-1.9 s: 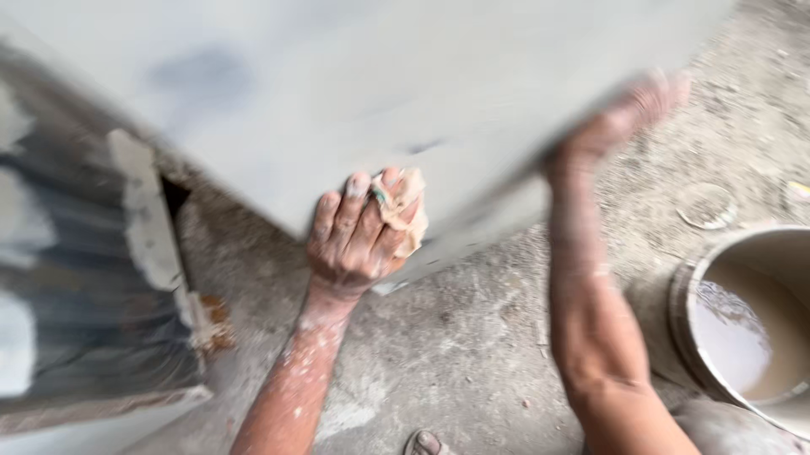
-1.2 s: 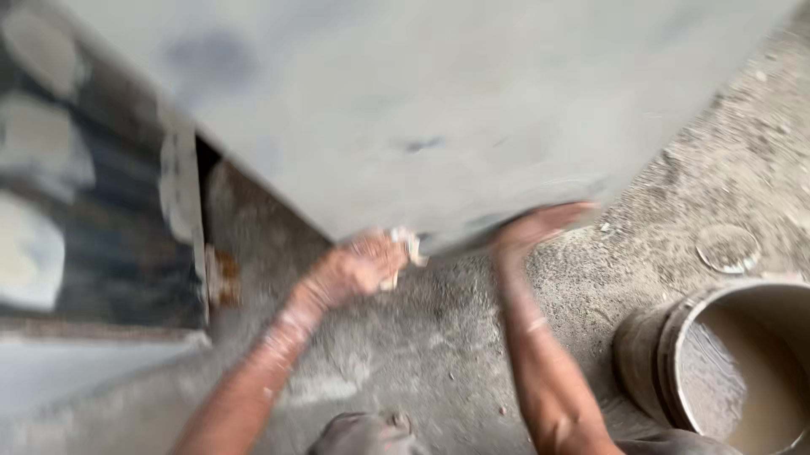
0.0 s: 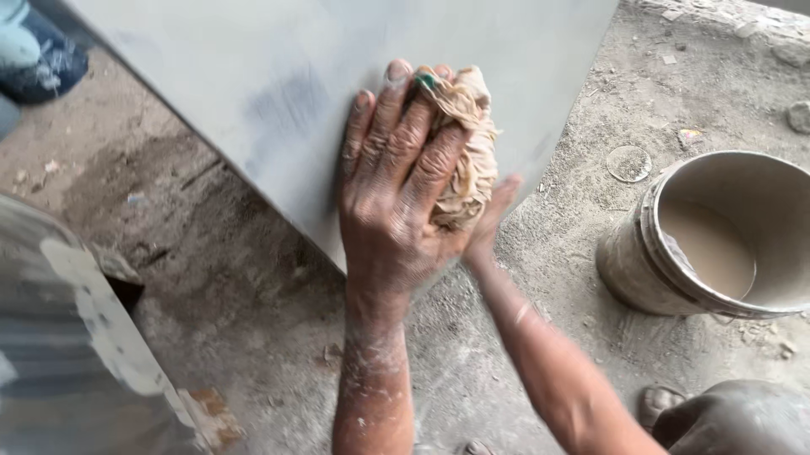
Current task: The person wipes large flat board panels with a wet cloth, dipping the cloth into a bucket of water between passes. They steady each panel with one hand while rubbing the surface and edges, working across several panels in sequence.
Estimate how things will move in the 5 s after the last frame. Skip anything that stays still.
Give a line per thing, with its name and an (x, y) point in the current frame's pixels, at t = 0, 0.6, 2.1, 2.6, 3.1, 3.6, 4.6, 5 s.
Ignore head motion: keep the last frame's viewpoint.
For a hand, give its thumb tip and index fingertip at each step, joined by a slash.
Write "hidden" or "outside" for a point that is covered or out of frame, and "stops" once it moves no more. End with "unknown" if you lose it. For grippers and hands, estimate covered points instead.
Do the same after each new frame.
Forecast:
crumpled beige cloth: (464, 145) (554, 116) (649, 229) (664, 248) (613, 133) (476, 262) (431, 238) (441, 223)
black and orange sandpaper piece: hidden hidden hidden (671, 210) (700, 153) (588, 176) hidden hidden
left hand: (498, 176)/(467, 119) (565, 124)/(555, 74) (632, 212)/(652, 210) (660, 204)/(704, 201) (627, 147)/(630, 134) (451, 259)/(483, 242) (424, 250)/(437, 223) (429, 230)/(448, 205)
right hand: (471, 204)/(480, 174) (524, 147)/(524, 150) (649, 196)/(636, 201) (660, 205)/(692, 200) (712, 166)/(727, 138) (600, 179)/(606, 165) (505, 180)/(523, 175) (494, 178)/(512, 164)

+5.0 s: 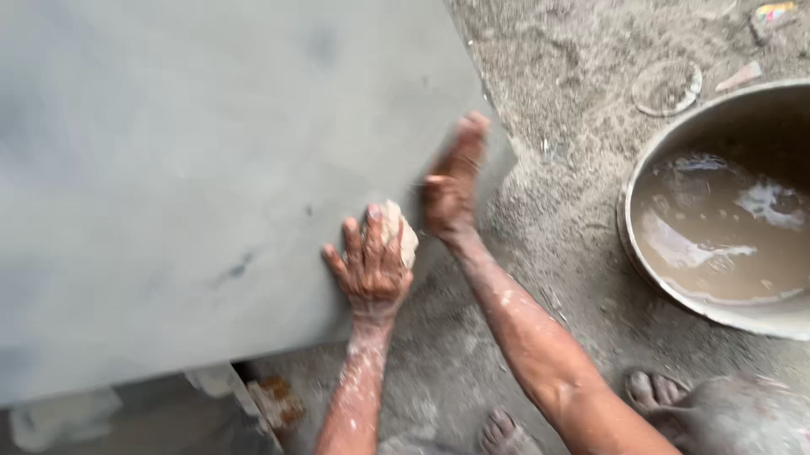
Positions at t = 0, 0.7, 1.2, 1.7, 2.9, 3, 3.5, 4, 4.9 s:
crumpled beige cloth: (399, 235) (443, 202) (412, 244) (396, 282) (403, 275) (405, 268) (401, 276) (406, 280) (413, 275)
black and orange sandpaper piece: hidden hidden hidden (484, 192) (446, 247) (443, 252) (468, 209) (494, 164) (510, 159)
left hand: (390, 242)/(398, 217) (437, 215)/(436, 190) (419, 250)/(418, 235) (402, 284)/(399, 267) (405, 292)/(404, 270) (413, 292)/(405, 264) (404, 289)/(402, 269) (405, 289)/(405, 268) (415, 290)/(408, 263)
right hand: (461, 164)/(491, 133) (489, 179)/(517, 163) (499, 173)/(522, 170) (469, 223)/(476, 224) (473, 195)/(504, 176) (459, 213)/(493, 189) (493, 181)/(517, 169) (513, 156)/(540, 128) (528, 129)/(550, 98)

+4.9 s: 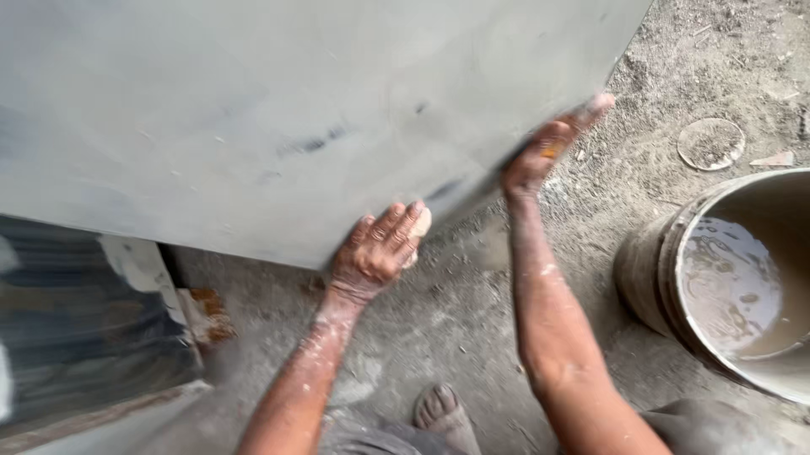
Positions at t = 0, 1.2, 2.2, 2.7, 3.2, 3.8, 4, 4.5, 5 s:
crumpled beige cloth: (419, 227) (423, 231) (387, 223) (402, 203) (419, 198) (422, 183) (405, 181) (375, 170) (386, 165)
black and orange sandpaper piece: (549, 149) hidden (511, 194) hidden hidden hidden hidden hidden hidden
left hand: (414, 243)/(419, 213) (416, 243)/(431, 220) (350, 234)/(377, 223) (377, 217)/(383, 218) (403, 215)/(412, 196) (411, 210)/(415, 191) (398, 206)/(400, 176) (357, 182)/(366, 156) (356, 178)/(371, 160)
right hand: (586, 125)/(611, 105) (583, 137)/(577, 152) (519, 181)/(479, 162) (442, 218)/(386, 196) (415, 216)/(367, 192) (414, 208)/(377, 184) (418, 197)/(385, 174) (443, 212)/(446, 168) (403, 227)/(421, 177)

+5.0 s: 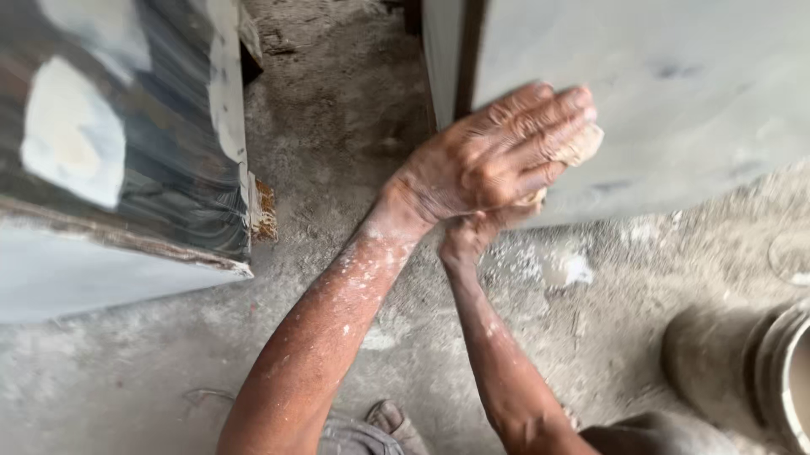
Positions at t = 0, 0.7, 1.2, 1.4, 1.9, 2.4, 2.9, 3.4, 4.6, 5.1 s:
crumpled beige cloth: (577, 148) (584, 146) (580, 147) (580, 149) (580, 153) (574, 151) (562, 218) (553, 265) (551, 1) (447, 226)
black and orange sandpaper piece: hidden hidden (506, 234) (441, 240) (454, 240) (526, 214) (599, 189) (661, 217) (391, 204) (395, 247)
left hand: (536, 146)/(564, 136) (542, 163)/(571, 141) (544, 182)/(570, 147) (535, 163)/(568, 143) (541, 165)/(571, 132) (534, 167)/(560, 140) (441, 225)/(478, 225) (556, 250)/(545, 220) (404, 210)/(402, 210) (424, 255)/(405, 259)
right hand: (509, 213)/(539, 177) (495, 203)/(519, 181) (534, 215)/(540, 192) (469, 209)/(491, 190) (523, 217)/(492, 190) (543, 219)/(506, 173) (620, 217)/(617, 189) (672, 234)/(673, 226) (536, 124)/(524, 23) (489, 235)/(449, 236)

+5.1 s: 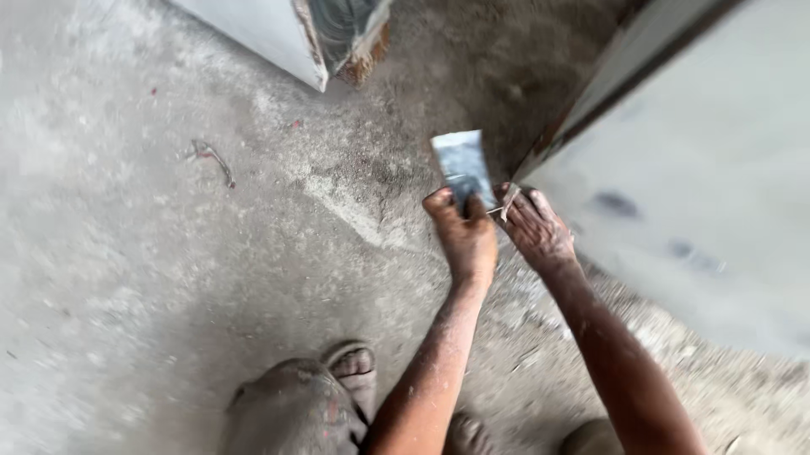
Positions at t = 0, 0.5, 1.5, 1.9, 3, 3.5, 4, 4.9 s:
crumpled beige cloth: (509, 200) (568, 223) (754, 295) (672, 138) (667, 132) (724, 141) outside (785, 212)
black and orange sandpaper piece: (463, 171) (541, 195) hidden hidden (517, 204) hidden hidden hidden
left hand: (481, 198)/(462, 188) (567, 204)/(530, 191) unknown
right hand: (536, 236)/(503, 209) (591, 288)/(593, 269) (766, 262)/(760, 245) (658, 188)/(655, 170) (675, 168)/(668, 134) (702, 180)/(700, 160) (800, 193)/outside unknown

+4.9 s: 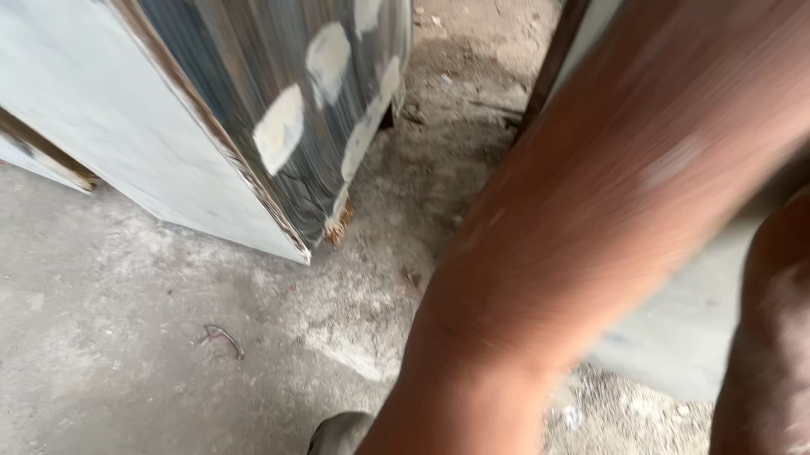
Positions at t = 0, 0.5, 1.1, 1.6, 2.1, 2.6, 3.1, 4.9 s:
crumpled beige cloth: (655, 290) (652, 299) (547, 319) outside outside outside outside outside
left hand: (790, 77)/outside (630, 220)/(644, 170) (578, 236)/(631, 241) (738, 260)/(787, 236) (794, 248)/outside outside outside (681, 348)/(766, 388)

